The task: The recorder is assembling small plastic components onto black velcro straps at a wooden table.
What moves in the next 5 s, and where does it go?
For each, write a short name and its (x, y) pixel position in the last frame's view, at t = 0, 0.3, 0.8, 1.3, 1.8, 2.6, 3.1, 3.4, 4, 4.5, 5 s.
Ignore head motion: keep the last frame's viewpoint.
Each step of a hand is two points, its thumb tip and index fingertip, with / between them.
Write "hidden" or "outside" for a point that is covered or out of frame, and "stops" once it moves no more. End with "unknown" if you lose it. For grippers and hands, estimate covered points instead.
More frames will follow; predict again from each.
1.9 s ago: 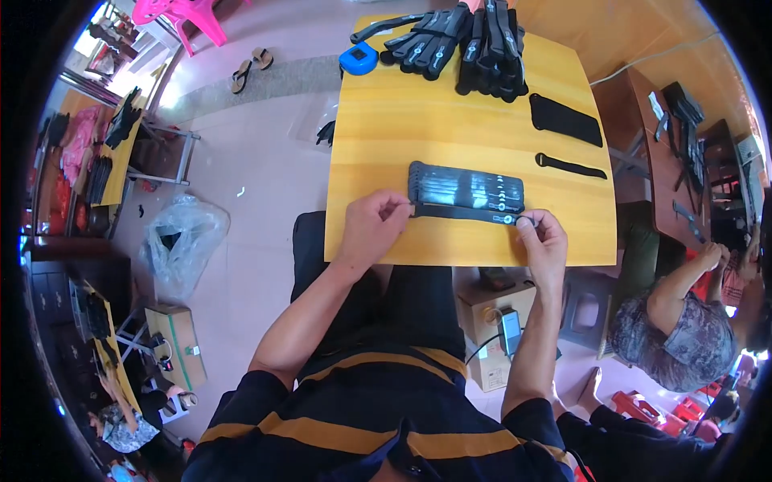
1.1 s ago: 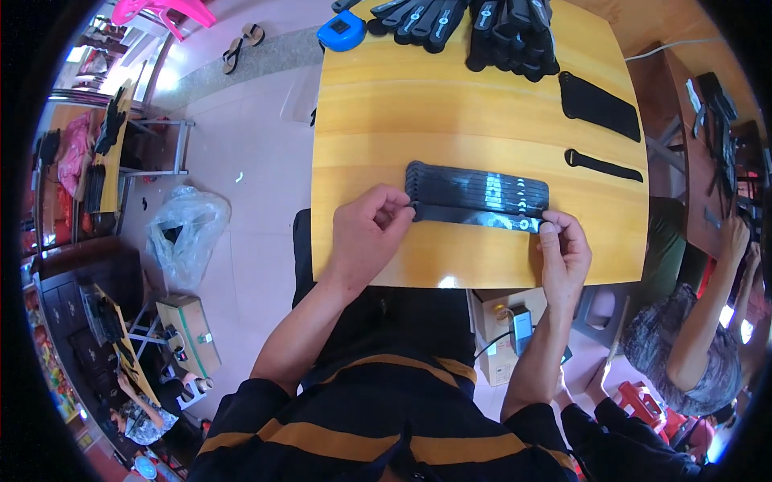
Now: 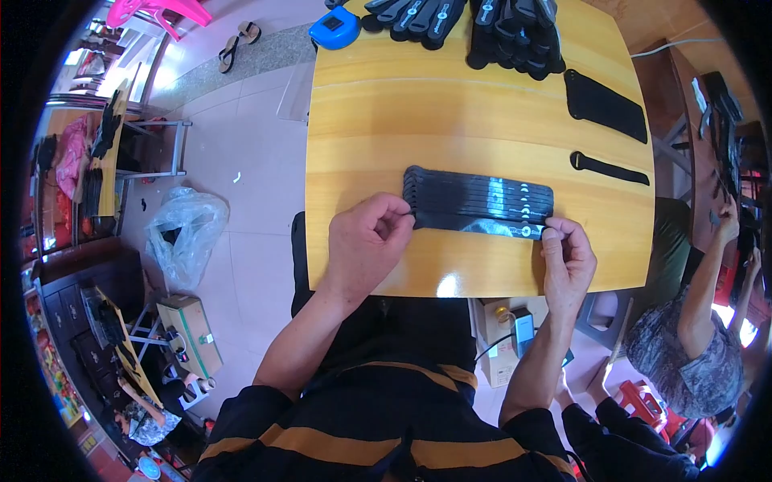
right hand: (548, 230)/(548, 224) (549, 230)/(549, 224) (547, 230)/(549, 224) (547, 227)/(549, 224) (544, 226)/(549, 224) (547, 225)/(552, 222) (473, 249)/(490, 213) (425, 273)/(454, 212) (493, 255)/(549, 218) (414, 255)/(459, 194) (488, 239)/(543, 198)

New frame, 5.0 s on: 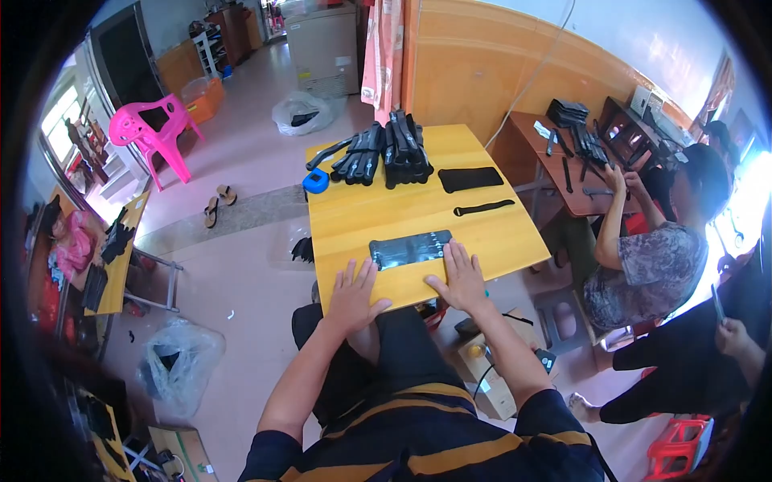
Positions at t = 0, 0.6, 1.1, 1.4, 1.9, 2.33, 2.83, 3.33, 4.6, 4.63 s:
black velcro strap with buckle: (484, 207) (485, 207) (488, 229) (505, 253) (495, 275) (418, 311) (417, 291) (415, 272) stops
right hand: (428, 279)/(450, 245) (464, 210)/(464, 199) (464, 222)/(468, 218) (487, 246)/(489, 243) (497, 280)/(488, 268) (429, 313)/(423, 307) (459, 291)/(459, 291) (458, 259)/(459, 255) stops

